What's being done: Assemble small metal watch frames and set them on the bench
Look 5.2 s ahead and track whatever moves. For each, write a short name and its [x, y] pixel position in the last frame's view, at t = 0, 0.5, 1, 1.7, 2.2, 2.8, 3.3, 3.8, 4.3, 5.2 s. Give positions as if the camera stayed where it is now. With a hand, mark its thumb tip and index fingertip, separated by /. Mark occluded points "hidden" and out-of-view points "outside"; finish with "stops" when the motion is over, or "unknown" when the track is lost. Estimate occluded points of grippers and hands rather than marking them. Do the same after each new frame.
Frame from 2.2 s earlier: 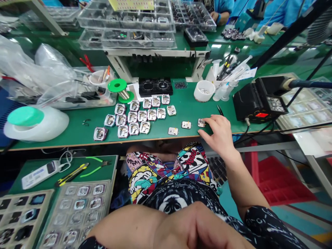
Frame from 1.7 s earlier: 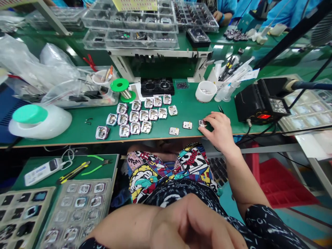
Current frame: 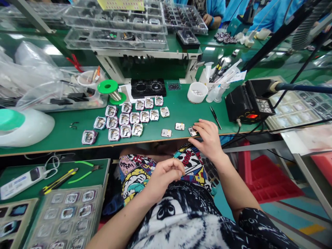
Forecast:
small watch screen module with silver back: hidden [200, 131] [182, 165] [167, 169] [169, 168] [166, 175] [170, 177] [173, 178] [172, 170] [169, 169]
left hand: [183, 173]/[184, 174] [185, 171]/[185, 169] [178, 160]/[176, 155] [167, 170]/[167, 166] [166, 166]/[168, 163] [159, 182]/[164, 175] [147, 192]/[156, 184] [138, 188]/[141, 187] [107, 168]/[106, 166] [81, 158]/[90, 162]
right hand: [189, 138]/[192, 128] [195, 134]/[194, 132] [186, 165]/[177, 168] [170, 173]/[165, 171] [169, 170]/[167, 168] [169, 175]/[167, 172] [171, 179]/[172, 178] [170, 178]/[167, 180] [175, 168]/[171, 171] [169, 168]/[168, 170]

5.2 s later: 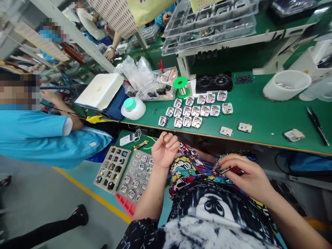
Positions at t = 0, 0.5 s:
left hand: [164, 135]/[166, 140] [152, 112]/[153, 111]

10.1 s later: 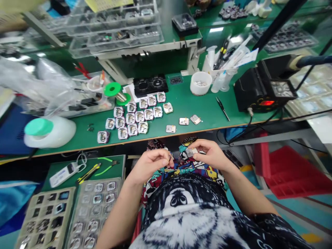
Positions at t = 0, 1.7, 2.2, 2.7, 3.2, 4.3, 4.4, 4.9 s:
small watch screen module with silver back: [191, 152] [204, 143] [200, 151] [196, 160] [194, 166] [187, 163] [187, 163] [185, 160]
left hand: [169, 163]/[168, 165] [166, 154]/[166, 149] [190, 154]/[195, 148] [187, 163]/[193, 164] [187, 167]/[191, 168] [178, 163]/[184, 162] [178, 163]/[183, 160] [178, 161]/[182, 158]
right hand: [192, 157]/[190, 151] [198, 149]/[198, 139] [195, 159]/[194, 144] [190, 170]/[188, 158] [190, 178]/[189, 167] [183, 175]/[181, 161] [182, 175]/[181, 161] [181, 169]/[180, 160]

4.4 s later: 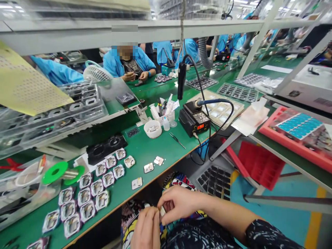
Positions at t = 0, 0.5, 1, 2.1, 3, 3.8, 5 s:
small watch screen module with silver back: [162, 212] [159, 210] [157, 212] [165, 152] stops
small watch screen module with silver back: [159, 160] [159, 160] [159, 160] [159, 160] [163, 166] [162, 170] [160, 218]
left hand: [155, 218]/[159, 211] [153, 216]/[156, 209] [149, 213]/[153, 210] [150, 208]/[153, 207] [153, 211]/[157, 208] [149, 211]/[150, 211] [152, 216]/[155, 216]
right hand: [160, 233]/[157, 213] [160, 225]/[155, 214] [157, 220]/[152, 212] [166, 156]/[166, 147] [161, 170]/[160, 163] [160, 174]/[159, 168] [159, 224]/[155, 218]

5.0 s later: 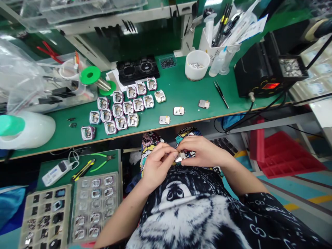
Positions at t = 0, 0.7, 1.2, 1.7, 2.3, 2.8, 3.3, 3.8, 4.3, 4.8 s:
right hand: [180, 161]/[177, 156] [183, 169]/[177, 152] [182, 164]/[173, 149] [186, 168]/[176, 152] [180, 162]/[174, 151] [180, 165]/[175, 154] [180, 164]/[176, 154] [179, 164]/[175, 154] [177, 162]/[174, 152] [176, 161]/[175, 151]

